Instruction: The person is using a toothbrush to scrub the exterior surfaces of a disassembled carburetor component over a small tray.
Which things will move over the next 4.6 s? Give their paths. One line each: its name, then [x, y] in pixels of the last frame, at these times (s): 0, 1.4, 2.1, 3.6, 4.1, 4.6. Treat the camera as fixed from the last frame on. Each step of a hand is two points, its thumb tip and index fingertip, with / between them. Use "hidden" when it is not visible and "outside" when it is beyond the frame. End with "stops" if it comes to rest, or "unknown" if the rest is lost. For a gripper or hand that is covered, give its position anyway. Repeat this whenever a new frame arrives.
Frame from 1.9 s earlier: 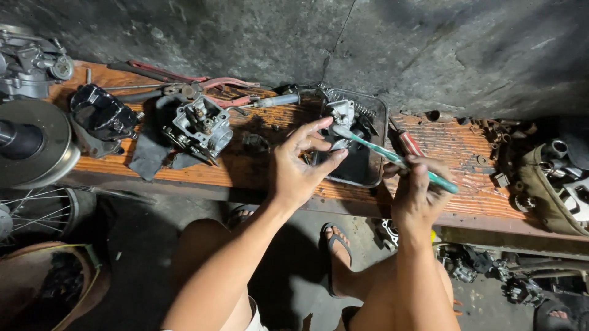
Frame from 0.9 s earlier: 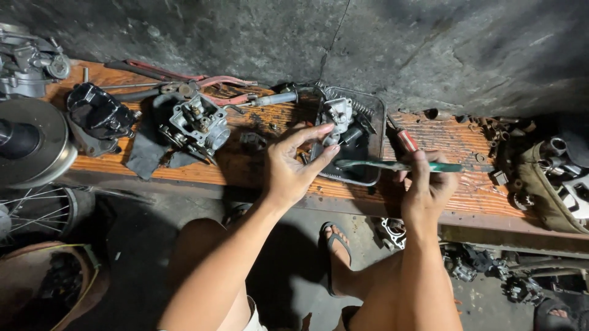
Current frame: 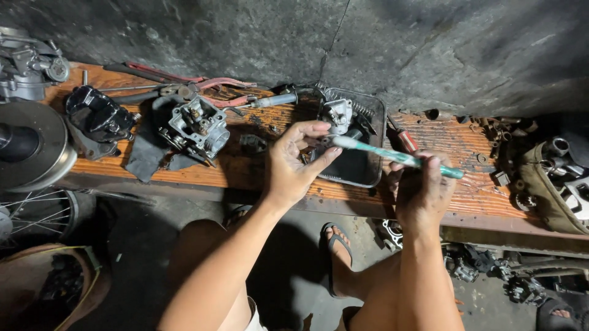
green and white toothbrush: [398, 157] [405, 156] [387, 159] [407, 156] [410, 156] [398, 161]
left hand: [340, 150]/[326, 127] [339, 147]/[330, 122] [351, 155]/[338, 125] [341, 152]/[337, 134] [344, 154]/[338, 126] [352, 159]/[344, 130]
right hand: [437, 158]/[420, 156] [441, 157]/[429, 159] [419, 158]/[406, 159] [444, 160]/[428, 158] [449, 162]/[432, 158] [432, 161]/[414, 160]

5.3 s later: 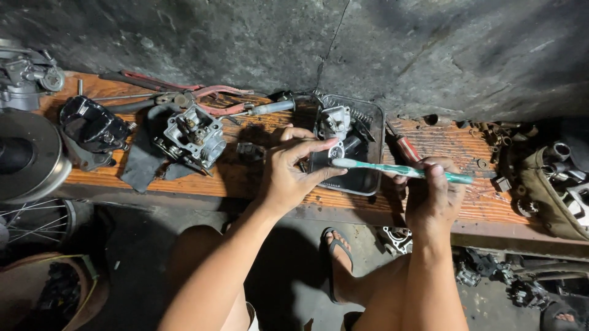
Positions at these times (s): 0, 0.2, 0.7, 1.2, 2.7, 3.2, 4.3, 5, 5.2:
green and white toothbrush: [401, 170] [400, 171] [408, 162] [417, 164] [421, 161] [417, 164] [421, 167] [400, 175] [421, 172]
left hand: [342, 173]/[333, 144] [342, 174]/[332, 144] [343, 172]/[333, 145] [347, 172]/[343, 147] [347, 167]/[340, 141] [346, 168]/[341, 143] [346, 169]/[342, 147] [353, 170]/[347, 147] [345, 166]/[346, 143]
right hand: [437, 168]/[424, 169] [434, 169]/[421, 169] [447, 164]/[432, 162] [455, 163]/[437, 165] [460, 163]/[440, 162] [456, 165]/[436, 168] [461, 164]/[441, 167] [438, 170]/[420, 173] [459, 166]/[439, 169]

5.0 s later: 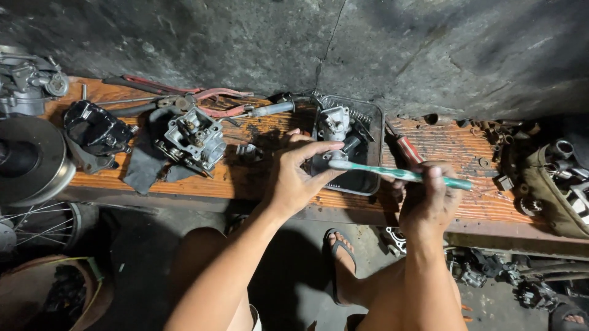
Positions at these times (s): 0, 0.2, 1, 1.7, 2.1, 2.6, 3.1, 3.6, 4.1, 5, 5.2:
green and white toothbrush: [399, 174] [421, 171] [409, 164] [412, 166] [415, 167] [402, 167] [415, 173] [420, 169] [415, 164] [413, 162] [415, 158]
small silver carburetor cover: [337, 158] [335, 154] [333, 149] [332, 148] [333, 149] [332, 151] [335, 151] [335, 145] [332, 145] [336, 141] [338, 140]
left hand: [351, 170]/[345, 147] [343, 165]/[344, 143] [341, 160]/[338, 137] [339, 158]/[337, 139] [339, 160]/[336, 144] [341, 163]/[338, 140] [336, 160]/[336, 150] [337, 156]/[336, 156] [339, 157]/[333, 155] [338, 144]/[337, 133] [336, 146]/[336, 133]
right hand: [437, 168]/[419, 172] [458, 164]/[439, 168] [445, 166]/[428, 167] [448, 168]/[431, 169] [455, 169]/[438, 168] [436, 170]/[422, 170] [444, 164]/[429, 176] [460, 166]/[444, 173] [455, 167]/[439, 169] [451, 163]/[436, 164] [449, 158]/[438, 162]

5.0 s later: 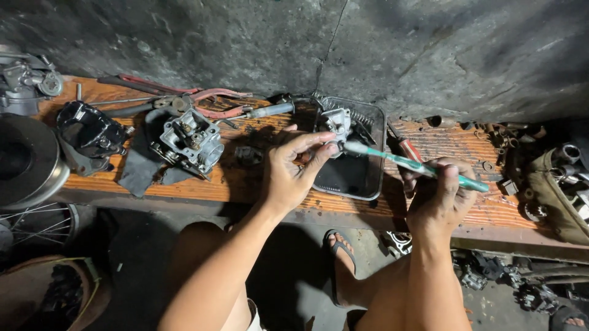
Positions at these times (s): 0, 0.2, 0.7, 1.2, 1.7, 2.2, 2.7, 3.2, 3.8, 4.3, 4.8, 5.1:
green and white toothbrush: [416, 166] [419, 163] [412, 162] [419, 162] [415, 161] [420, 161] [416, 158] [412, 157] [415, 163] [410, 178] stops
small silver carburetor cover: [337, 145] [339, 144] [336, 144] [337, 142] [332, 141] [345, 147] [330, 145] [269, 138] [262, 138] [257, 137] stops
left hand: [339, 148]/[338, 137] [337, 150]/[337, 137] [338, 151]/[339, 147] [339, 153]/[340, 129] [334, 147]/[338, 132] [349, 155]/[344, 143] [335, 157]/[331, 136] [270, 136]/[272, 141] [258, 124]/[267, 119] [351, 155]/[359, 133] [350, 152]/[350, 110] [350, 162]/[353, 114]
right hand: [455, 168]/[440, 169] [454, 164]/[442, 167] [438, 155]/[427, 168] [443, 153]/[433, 164] [448, 152]/[435, 163] [446, 155]/[437, 162] [449, 149]/[436, 168] [441, 146]/[429, 165] [441, 148]/[431, 168] [433, 163]/[420, 177] [427, 165]/[411, 174] [421, 166]/[408, 176]

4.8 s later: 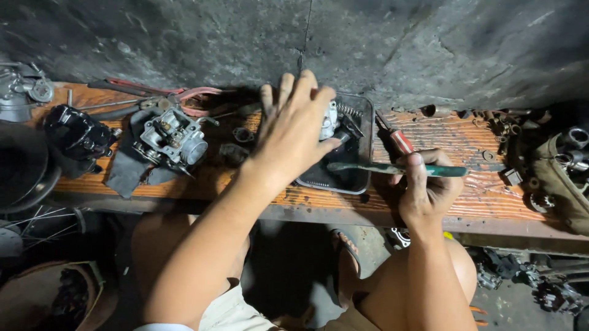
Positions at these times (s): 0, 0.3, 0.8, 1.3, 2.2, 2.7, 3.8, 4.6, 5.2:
green and white toothbrush: [398, 169] [395, 170] [402, 170] [397, 173] [396, 160] [394, 169] [432, 150] [388, 160] [383, 162]
black carburetor slide with round diaphragm: [342, 136] [342, 136] [349, 133] [358, 128] [336, 151] [333, 152] [325, 148] [329, 154] [325, 149]
left hand: [334, 145]/[331, 101] [334, 155]/[334, 105] [348, 149]/[344, 123] [353, 147]/[346, 126] [327, 163]/[322, 140] [327, 164]/[322, 136] [312, 153]/[317, 129] [318, 159]/[328, 132] [309, 139]/[318, 128]
right hand: [412, 154]/[398, 164] [406, 155]/[395, 167] [407, 157]/[394, 167] [407, 157]/[394, 168] [435, 162]/[417, 162] [427, 168]/[412, 169] [459, 138]/[437, 140] [355, 135]/[352, 132] [344, 150]/[343, 128]

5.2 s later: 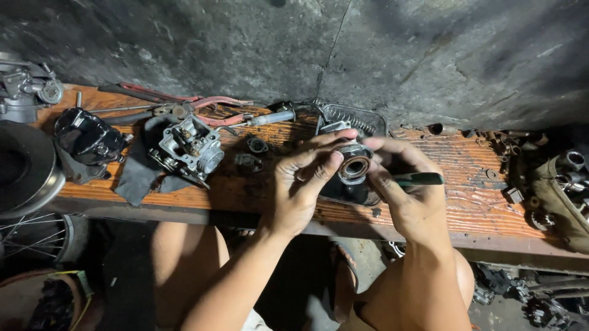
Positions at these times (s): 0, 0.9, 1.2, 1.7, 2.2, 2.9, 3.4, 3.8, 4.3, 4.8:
green and white toothbrush: [408, 179] [400, 185] [400, 187] [404, 186] [409, 188] [424, 188] [411, 191] [438, 185] [417, 188] [417, 180]
black carburetor slide with round diaphragm: [352, 165] [351, 160] [351, 151] [356, 156] [359, 154] [342, 152] [338, 149] [339, 150] [351, 155] [355, 147]
left hand: [342, 155]/[351, 145] [346, 152]/[342, 152] [344, 152]/[339, 154] [342, 151]/[339, 151] [331, 151]/[313, 108] [316, 164]/[330, 159] [317, 155]/[323, 131] [324, 149]/[318, 142] [337, 156]/[333, 149] [340, 153]/[337, 128]
right hand: [368, 166]/[368, 144] [353, 179]/[365, 147] [356, 169]/[371, 142] [358, 175]/[373, 149] [358, 179]/[380, 146] [452, 164]/[416, 147] [420, 179]/[405, 185] [456, 199]/[452, 179] [420, 206]/[430, 188] [427, 185]/[426, 172]

